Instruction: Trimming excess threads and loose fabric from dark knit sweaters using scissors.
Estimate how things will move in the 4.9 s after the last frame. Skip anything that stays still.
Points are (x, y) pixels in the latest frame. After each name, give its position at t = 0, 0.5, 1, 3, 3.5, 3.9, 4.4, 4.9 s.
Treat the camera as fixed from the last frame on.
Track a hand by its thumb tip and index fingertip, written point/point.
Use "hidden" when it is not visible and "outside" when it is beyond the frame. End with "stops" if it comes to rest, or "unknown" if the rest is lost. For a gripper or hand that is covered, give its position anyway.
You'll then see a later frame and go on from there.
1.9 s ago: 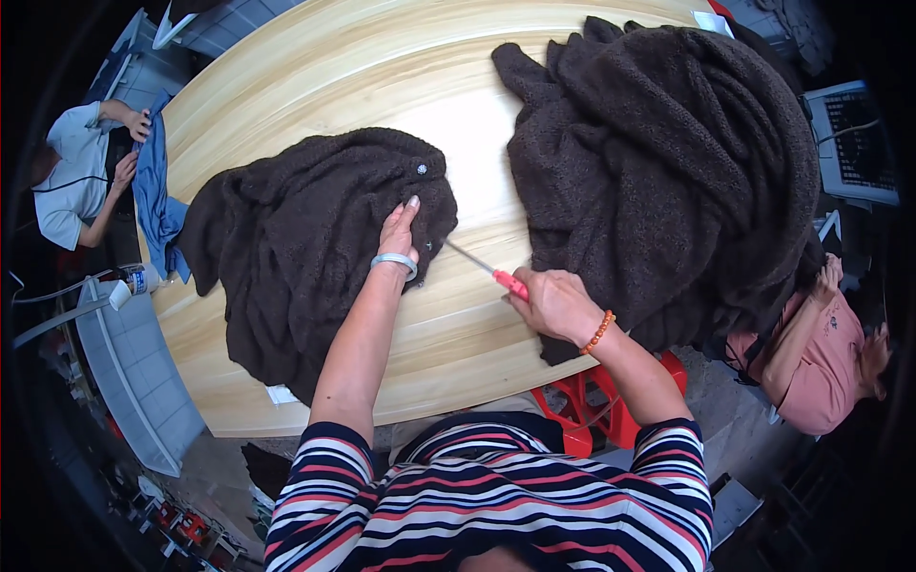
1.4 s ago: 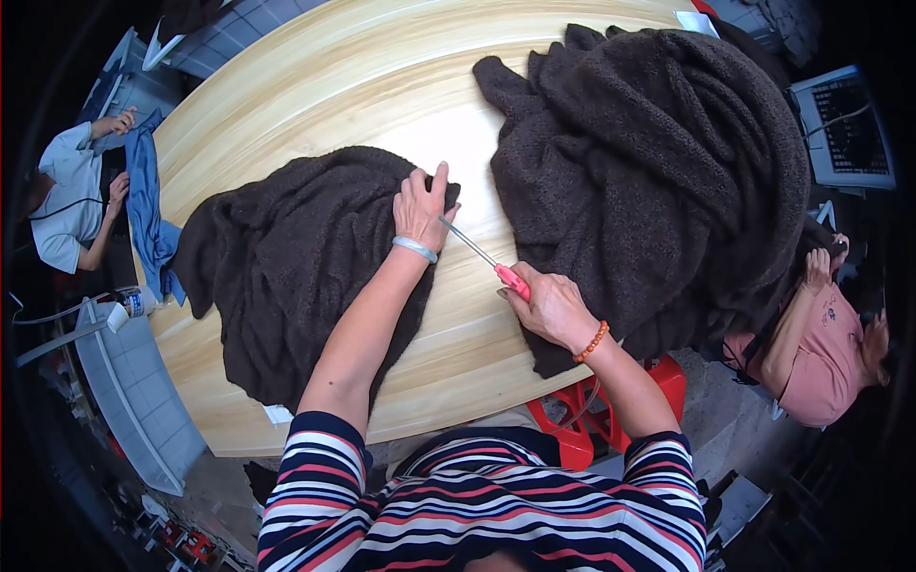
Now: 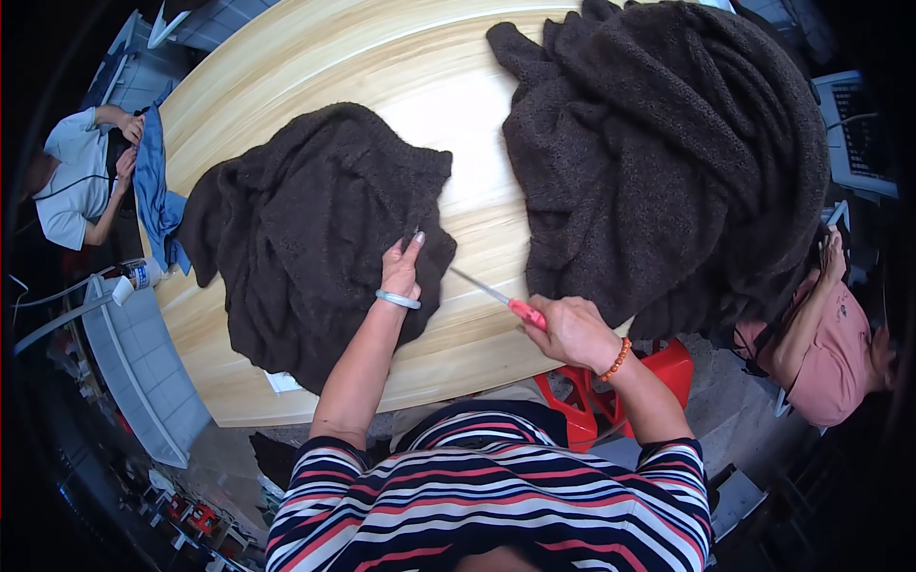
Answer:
red-handled trimming tool: (512, 305) (504, 284) (545, 271) (496, 244) (508, 210) (481, 255) (466, 241) (480, 223)
dark brown knit cardigan: (332, 217) (330, 229) (292, 242) (324, 230) (333, 211) (327, 207) stops
left hand: (420, 233)/(419, 227) (441, 245)/(436, 232) (488, 220)/(480, 217) (446, 214)/(441, 188) (436, 183)/(432, 144) (407, 226)/(406, 190) (415, 228)/(401, 182) (429, 208)/(428, 180)
right hand: (524, 328)/(536, 320) (518, 315)/(528, 306) (548, 294)/(557, 284) (510, 261)/(525, 250) (521, 233)/(531, 221) (498, 277)/(512, 264) (483, 264)/(499, 254) (493, 242)/(511, 236)

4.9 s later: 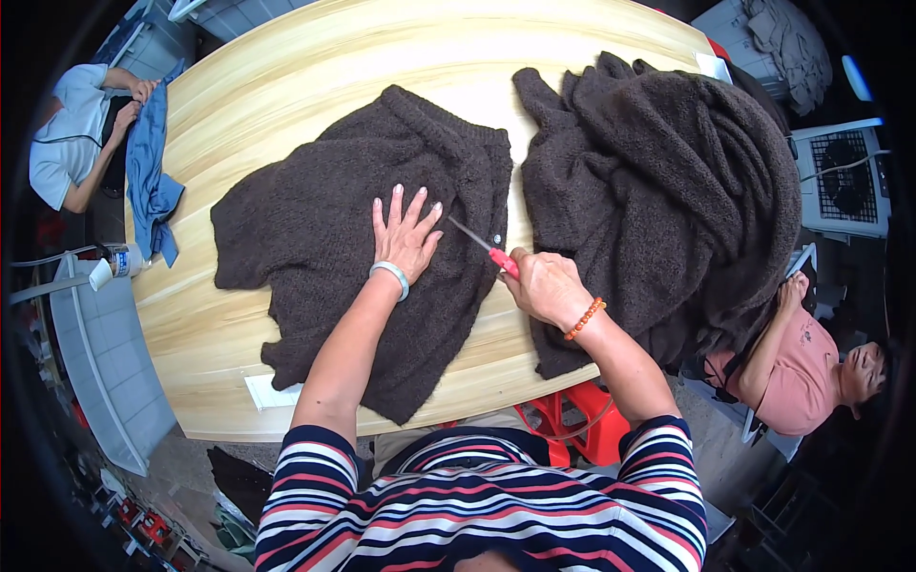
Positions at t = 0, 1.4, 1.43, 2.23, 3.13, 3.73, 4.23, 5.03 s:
red-handled trimming tool: (492, 253) (530, 263) (537, 266) (533, 288) (501, 304) (458, 312) (659, 315) (687, 351)
dark brown knit cardigan: (366, 214) (366, 214) (366, 214) (387, 222) (258, 186) (248, 212) stops
dark brown knit cardigan: hidden hidden hidden hidden (395, 301) (367, 288) (652, 236) (687, 171)
left hand: (436, 235)/(438, 207) (398, 248)/(381, 201) (390, 244)/(364, 192) (460, 254)/(457, 201) (300, 177)/(303, 190) (344, 316)/(287, 300) (622, 270)/(613, 219) (720, 230)/(726, 155)
right hand: (504, 272)/(520, 268) (526, 289)/(536, 281) (536, 289)/(547, 282) (537, 309)/(548, 305) (510, 324)/(518, 318) (463, 330)/(476, 321) (649, 324)/(654, 295) (671, 353)/(678, 338)

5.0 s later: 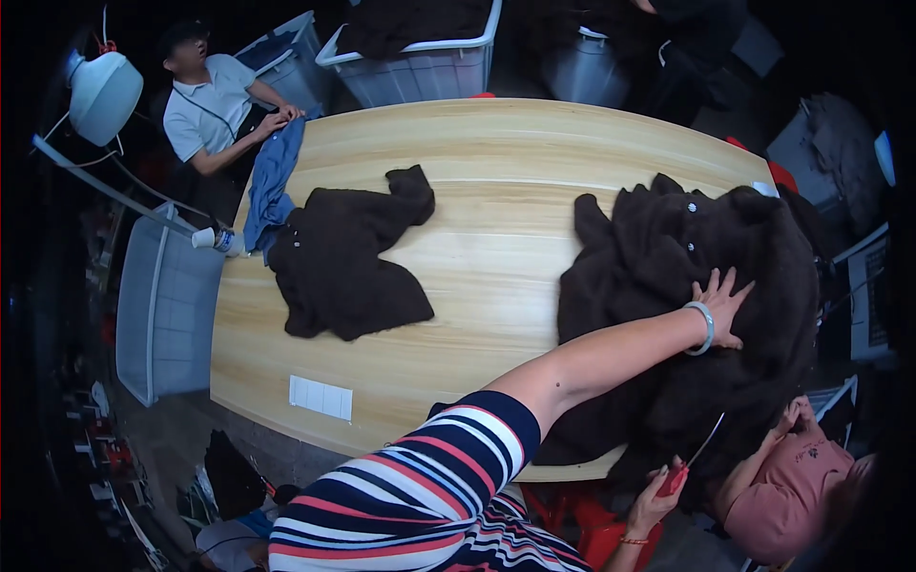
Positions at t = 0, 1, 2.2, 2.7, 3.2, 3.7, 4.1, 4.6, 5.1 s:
red-handled trimming tool: (683, 469) (488, 376) (469, 400) (439, 345) (454, 351) (428, 352) (429, 310) (455, 335) (455, 385)
dark brown knit cardigan: (343, 257) (397, 294) (413, 302) (418, 299) (412, 295) (412, 294) (416, 294) (405, 300) (415, 304)
dark brown knit cardigan: (701, 293) (679, 311) stops
left hand: (732, 352)/(748, 279) (447, 380)/(448, 348) (428, 354)/(428, 327) (404, 278)/(402, 277) (400, 269)/(400, 271) (386, 265)/(399, 266) (405, 256)/(405, 256) (409, 320)/(391, 294) (418, 334)/(417, 329)
right hand: (665, 468)/(677, 457) (489, 396)/(492, 375) (469, 419)/(481, 409) (438, 363)/(445, 350) (449, 367)/(458, 352) (430, 370)/(443, 362) (431, 329)/(447, 324) (454, 354)/(465, 345) (455, 405)/(470, 396)

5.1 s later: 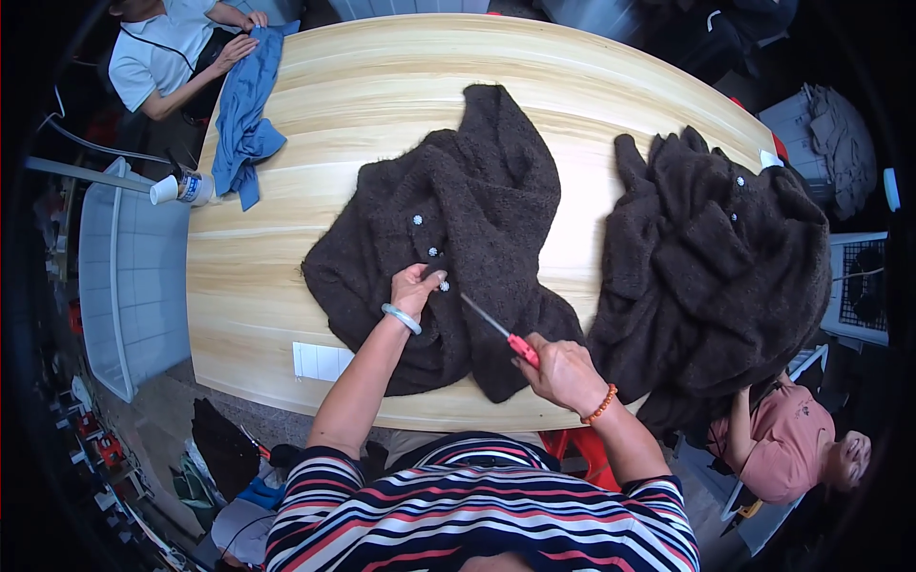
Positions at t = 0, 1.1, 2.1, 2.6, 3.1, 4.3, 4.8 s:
red-handled trimming tool: (512, 339) (505, 261) (575, 303) (545, 314) (498, 420) (488, 369) (486, 368)
dark brown knit cardigan: (447, 243) (439, 244) (453, 266) (439, 288) stops
left hand: (446, 277)/(443, 270) (423, 410)/(421, 399) (359, 366)/(342, 353) (434, 370)/(428, 349) (419, 380)/(411, 373) (417, 331)/(417, 326) (413, 333)/(414, 323)
right hand: (517, 363)/(529, 350) (500, 292)/(513, 261) (584, 326)/(578, 299) (548, 335)/(552, 312) (516, 431)/(525, 416) (501, 384)/(513, 372) (498, 382)/(511, 370)

